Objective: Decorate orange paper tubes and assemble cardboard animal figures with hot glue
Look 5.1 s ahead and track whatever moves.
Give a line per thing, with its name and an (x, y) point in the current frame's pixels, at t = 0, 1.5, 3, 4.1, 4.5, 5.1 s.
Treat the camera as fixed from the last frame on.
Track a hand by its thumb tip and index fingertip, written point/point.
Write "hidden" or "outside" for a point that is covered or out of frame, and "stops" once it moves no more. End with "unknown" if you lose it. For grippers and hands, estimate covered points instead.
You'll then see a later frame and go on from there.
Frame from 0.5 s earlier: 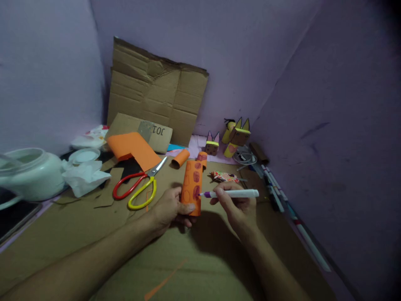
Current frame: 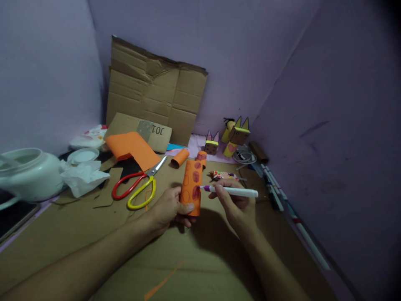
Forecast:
large orange paper tube with spots: (192, 188) (192, 188) (201, 190) (197, 186) stops
white marker with purple tip: (230, 191) (242, 189) (250, 179) (228, 201) (227, 201) (224, 203)
left hand: (199, 207)/(195, 198) (200, 207)/(194, 199) (206, 210)/(200, 204) (196, 206)/(196, 199) (197, 206)/(197, 200) (199, 207)/(198, 200)
right hand: (216, 186)/(213, 189) (227, 180)/(222, 178) (243, 168)/(235, 168) (212, 196)/(210, 198) (211, 197)/(208, 197) (208, 198)/(206, 203)

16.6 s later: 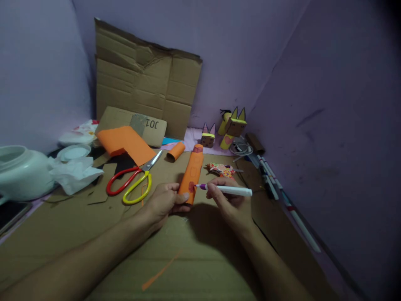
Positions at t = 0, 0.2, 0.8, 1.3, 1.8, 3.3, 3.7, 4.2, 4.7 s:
large orange paper tube with spots: (191, 177) (191, 178) (191, 178) (192, 178) (192, 179) (192, 178) (192, 178) (203, 190) (205, 205)
white marker with purple tip: (225, 190) (223, 189) (223, 190) (221, 191) (224, 190) (222, 192) (222, 191) (236, 173) (233, 177)
left hand: (190, 196)/(193, 191) (191, 196)/(193, 190) (192, 196)/(192, 191) (194, 197)/(193, 192) (195, 197)/(194, 191) (192, 196)/(192, 192) (192, 196)/(192, 191) (204, 213)/(200, 203) (206, 210)/(211, 213)
right hand: (208, 186)/(207, 190) (207, 186)/(206, 190) (207, 186)/(206, 190) (206, 188)/(204, 193) (208, 185)/(206, 189) (205, 188)/(205, 193) (207, 187)/(207, 192) (227, 168)/(227, 164) (220, 174)/(220, 168)

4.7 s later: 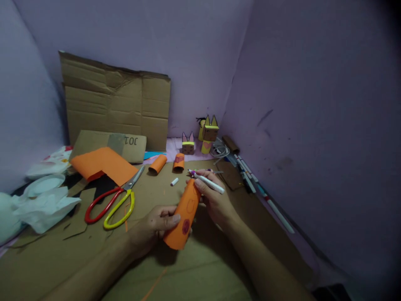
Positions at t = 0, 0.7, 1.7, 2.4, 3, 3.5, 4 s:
large orange paper tube with spots: (185, 214) (173, 203) stops
white marker with purple tip: (207, 181) (211, 192) (205, 197) stops
left hand: (184, 219)/(193, 220) (180, 206)/(179, 207) (183, 208)/(181, 201) (182, 208)/(181, 200) stops
right hand: (194, 181)/(196, 175) (196, 188)/(195, 190) (190, 193)/(190, 198) (192, 191)/(191, 195) (193, 190)/(193, 195) (192, 191)/(192, 198) (191, 192)/(192, 201)

